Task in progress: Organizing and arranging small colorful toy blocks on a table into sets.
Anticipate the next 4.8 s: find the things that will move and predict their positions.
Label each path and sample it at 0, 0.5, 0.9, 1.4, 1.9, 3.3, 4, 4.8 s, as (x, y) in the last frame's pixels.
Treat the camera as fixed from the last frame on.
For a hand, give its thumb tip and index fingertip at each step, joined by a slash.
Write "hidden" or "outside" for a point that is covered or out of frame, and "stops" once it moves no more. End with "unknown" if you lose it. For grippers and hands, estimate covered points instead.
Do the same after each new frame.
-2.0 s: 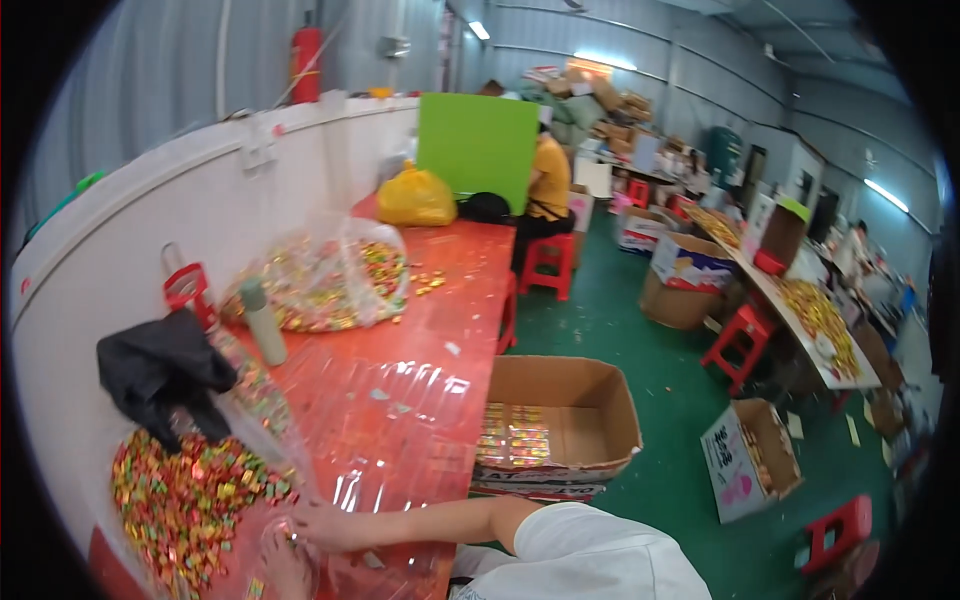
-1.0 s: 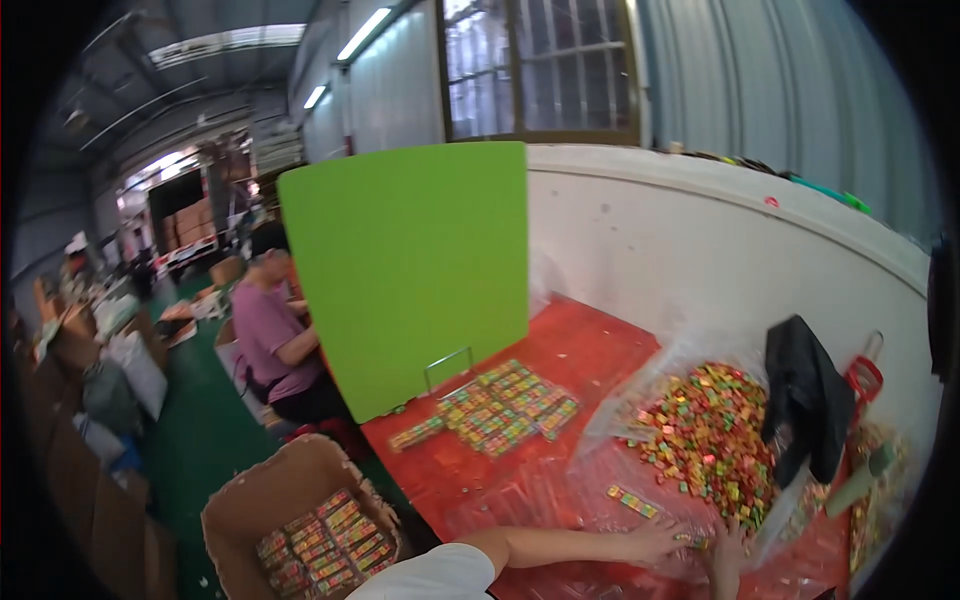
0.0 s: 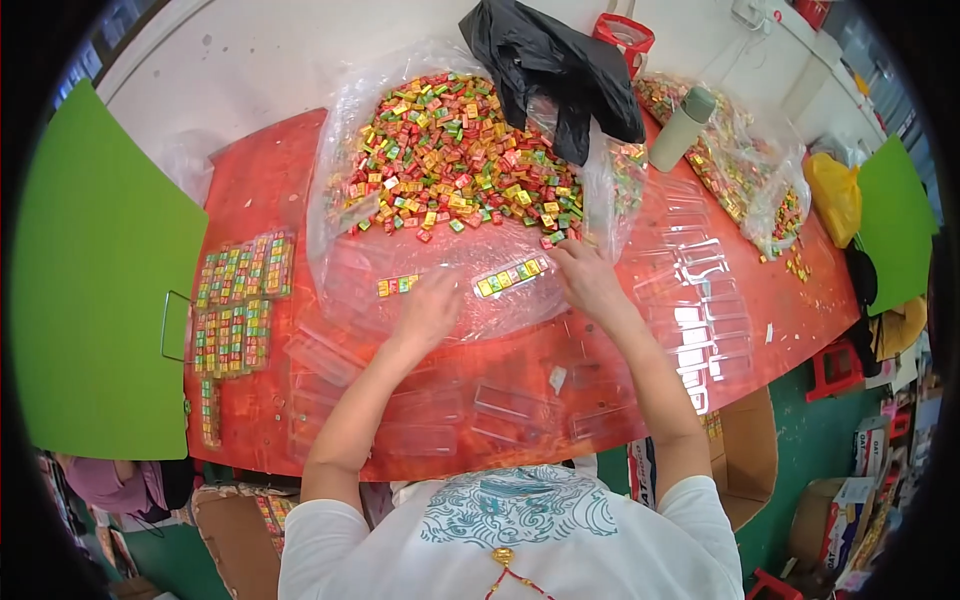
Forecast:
clear tray of colorful blocks: (402, 285) (402, 285) (418, 283) (404, 286) (453, 277) (231, 398) hidden hidden
clear tray of colorful blocks: (510, 276) (497, 277) (496, 273) (411, 284) (453, 275) (230, 395) (233, 415) (233, 415)
clear plastic tray: hidden hidden hidden hidden hidden hidden (355, 293) (430, 279)
clear plastic tray: hidden hidden hidden hidden hidden hidden (379, 320) (444, 292)
clear plastic tray: hidden hidden hidden hidden hidden hidden (394, 337) (465, 316)
left hand: (459, 296)/(463, 273) (475, 332)/(487, 313) (388, 291)/(392, 269) (387, 286)/(386, 255) (444, 301)/(445, 262) (247, 415)/(229, 399) (339, 306)/(350, 285) (389, 265)/(386, 253)
right hand: (563, 271)/(551, 249) (529, 285)/(511, 259) (530, 283)/(515, 260) (450, 287)/(436, 265) (498, 292)/(486, 260) (516, 313)/(501, 288) (394, 321)/(396, 307) (489, 291)/(492, 282)

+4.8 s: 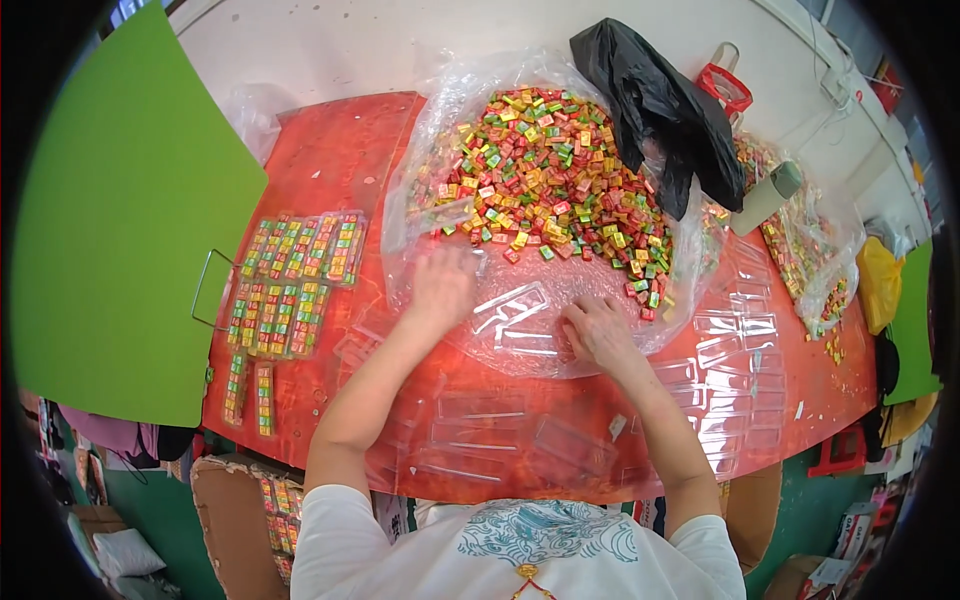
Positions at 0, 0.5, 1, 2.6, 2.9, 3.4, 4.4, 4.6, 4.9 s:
clear plastic tray: (507, 300) (519, 279) (523, 276) (500, 294) (500, 294) hidden hidden hidden hidden
left hand: (467, 277)/(467, 265) (500, 281)/(503, 274) (503, 310)/(503, 266) (477, 269)/(485, 247) (472, 295)/(472, 273) (491, 293)/(491, 271) (487, 280)/(486, 257) (492, 283)/(489, 255) (499, 275)/(492, 252)
right hand: (566, 326)/(571, 318) (539, 326)/(532, 312) (551, 347)/(551, 323) (516, 277)/(517, 269) (520, 274)/(523, 267) (519, 272)/(524, 267) (505, 263)/(511, 261) (523, 261)/(527, 260) (524, 294)/(527, 277)

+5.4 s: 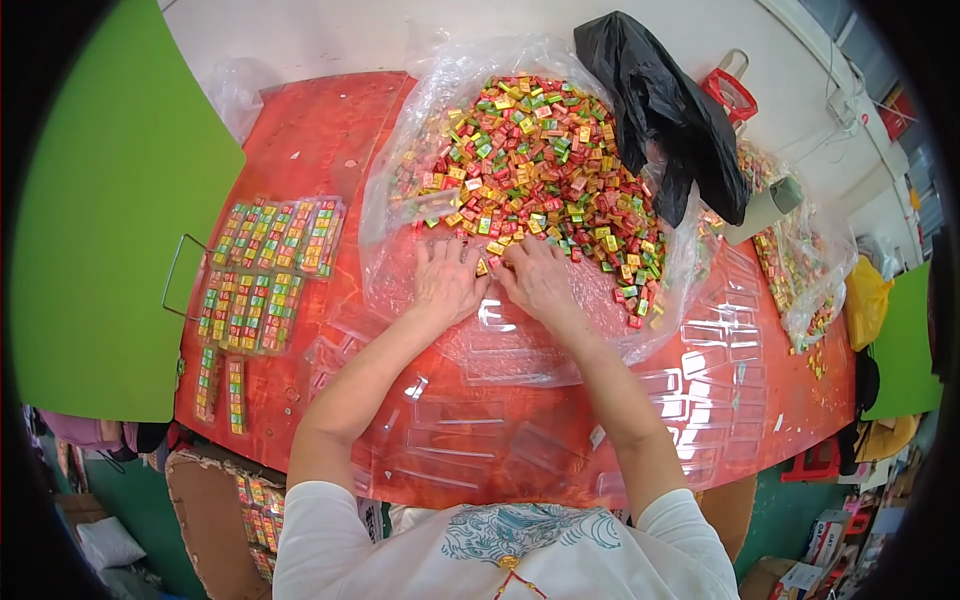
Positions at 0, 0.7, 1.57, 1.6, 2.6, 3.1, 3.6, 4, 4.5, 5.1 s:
row of colorful toy blocks: hidden hidden (473, 271) (473, 271) (465, 271) (476, 267) (487, 263) (471, 267) (480, 267) (524, 299)
left hand: (485, 279)/(475, 256) (480, 277)/(481, 245) (462, 240)/(457, 219) (461, 240)/(458, 218) (449, 290)/(435, 260) (483, 274)/(476, 251) (475, 275)/(471, 242) (448, 293)/(442, 258) (462, 281)/(455, 267) (502, 310)/(505, 288)
right hand: (501, 268)/(510, 259) (499, 264)/(506, 259) (489, 231)/(491, 218) (488, 230)/(490, 216) (497, 264)/(501, 252) (513, 269)/(517, 258) (506, 263)/(505, 250) (501, 270)/(497, 249) (494, 274)/(495, 254) (540, 310)/(544, 290)

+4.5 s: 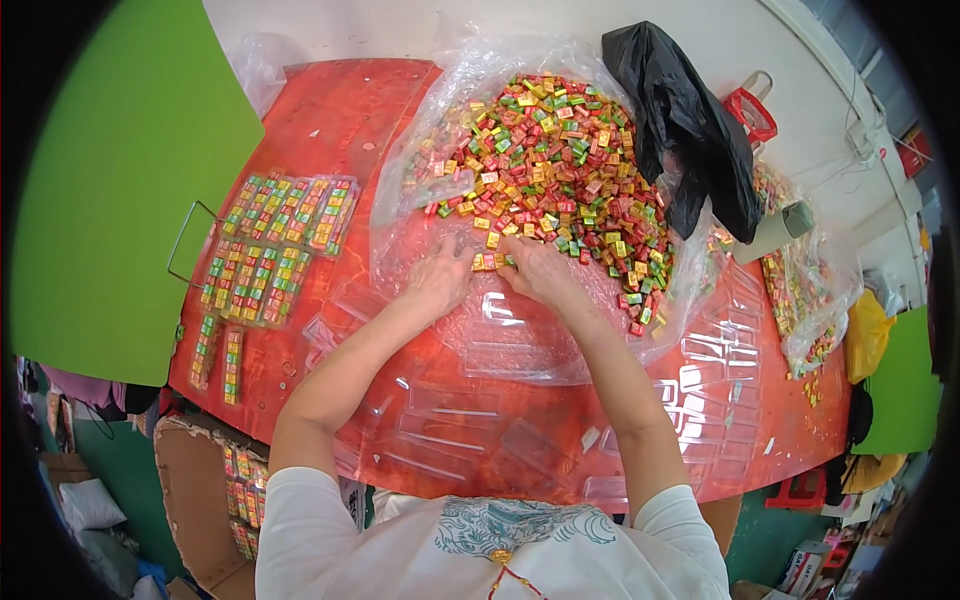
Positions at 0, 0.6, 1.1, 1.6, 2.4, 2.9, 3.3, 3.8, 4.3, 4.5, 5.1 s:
clear plastic tray: (495, 285) (495, 285) (533, 309) (533, 309) (538, 309) (525, 292) (452, 256) (444, 263) stops
clear plastic tray: (502, 309) (502, 309) (502, 309) (502, 309) (502, 309) (502, 309) (502, 309) (534, 320) stops
clear plastic tray: (506, 357) (506, 357) (506, 357) (506, 357) (506, 357) (506, 357) (506, 357) (525, 350) (516, 353) stops
row of colorful toy blocks: (489, 261) (531, 299) (536, 315) (536, 313) (542, 314) (532, 298) (463, 255) (446, 264) stops
left hand: (470, 274)/(465, 259) (507, 306)/(512, 284) (496, 307)/(504, 288) (491, 302)/(494, 287) (494, 297)/(504, 274) (506, 302)/(519, 283) (451, 267)/(453, 245) (503, 339)/(516, 313) (508, 250)/(517, 227) (502, 260)/(518, 242) (488, 261)/(494, 244)
right hand: (502, 269)/(505, 250) (544, 309)/(550, 290) (571, 315)/(573, 300) (569, 315)/(572, 304) (568, 311)/(570, 300) (566, 304)/(567, 287) (550, 318)/(554, 302) (552, 331)/(557, 321) (550, 257)/(558, 245) (547, 267)/(553, 251) (526, 280)/(532, 265)

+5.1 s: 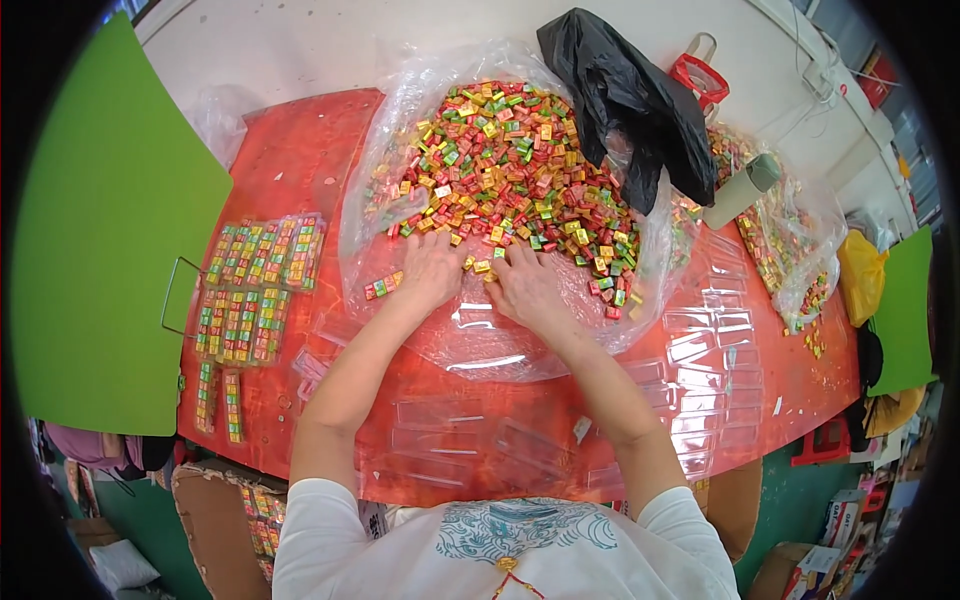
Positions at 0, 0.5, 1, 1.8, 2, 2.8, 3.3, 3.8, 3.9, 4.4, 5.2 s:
left hand: (457, 269)/(460, 252) (461, 274)/(465, 250) (478, 301)/(481, 281) (485, 297)/(483, 278) (495, 290)/(496, 272) (456, 298)/(448, 288) (463, 289)/(455, 276) (467, 304)/(465, 288) (470, 300)/(467, 283) (479, 248)/(484, 237) (463, 267)/(468, 254)
right hand: (495, 282)/(498, 267) (528, 291)/(531, 274) (528, 297)/(526, 280) (515, 276)/(514, 258) (526, 278)/(526, 259) (512, 292)/(519, 279) (507, 259)/(520, 254) (503, 284)/(511, 279) (515, 258)/(521, 251) (509, 257)/(514, 242) (514, 284)/(514, 269)

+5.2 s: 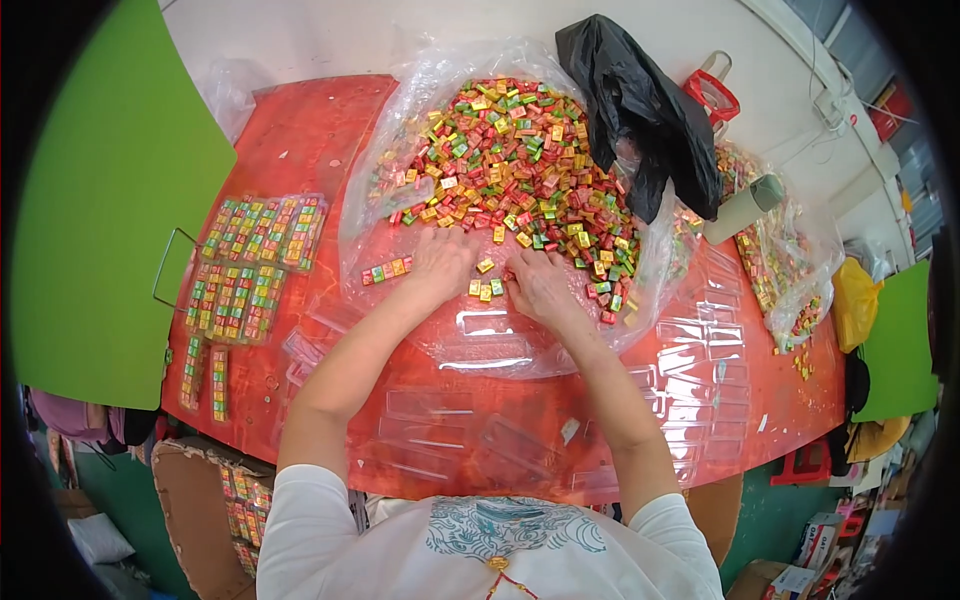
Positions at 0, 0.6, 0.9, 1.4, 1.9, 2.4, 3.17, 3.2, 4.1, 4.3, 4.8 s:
clear plastic tray: (485, 322) (485, 322) (485, 322) (485, 322) (485, 322) (485, 322) (485, 322) (485, 322) (485, 322) (485, 322) (522, 328)
row of colorful toy blocks: (486, 288) (486, 287) (485, 289) (475, 291) (490, 290) (484, 290) (498, 287) (498, 287) (497, 284) (508, 299) (519, 319)
left hand: (463, 259)/(468, 247) (460, 289)/(463, 274) (463, 291)/(470, 276) (457, 298)/(458, 279) (467, 296)/(471, 278) (470, 250)/(480, 231) (470, 303)/(475, 274) (470, 303)/(475, 275) (479, 297)/(483, 278) (490, 311)/(496, 292) (490, 328)/(499, 286)
right hand: (513, 280)/(513, 266) (517, 287)/(515, 270) (506, 290)/(503, 270) (488, 300)/(484, 280) (499, 251)/(504, 238) (518, 262)/(516, 254) (539, 293)/(543, 285) (538, 293)/(544, 285) (507, 293)/(504, 275) (522, 309)/(523, 290) (551, 330)/(551, 306)

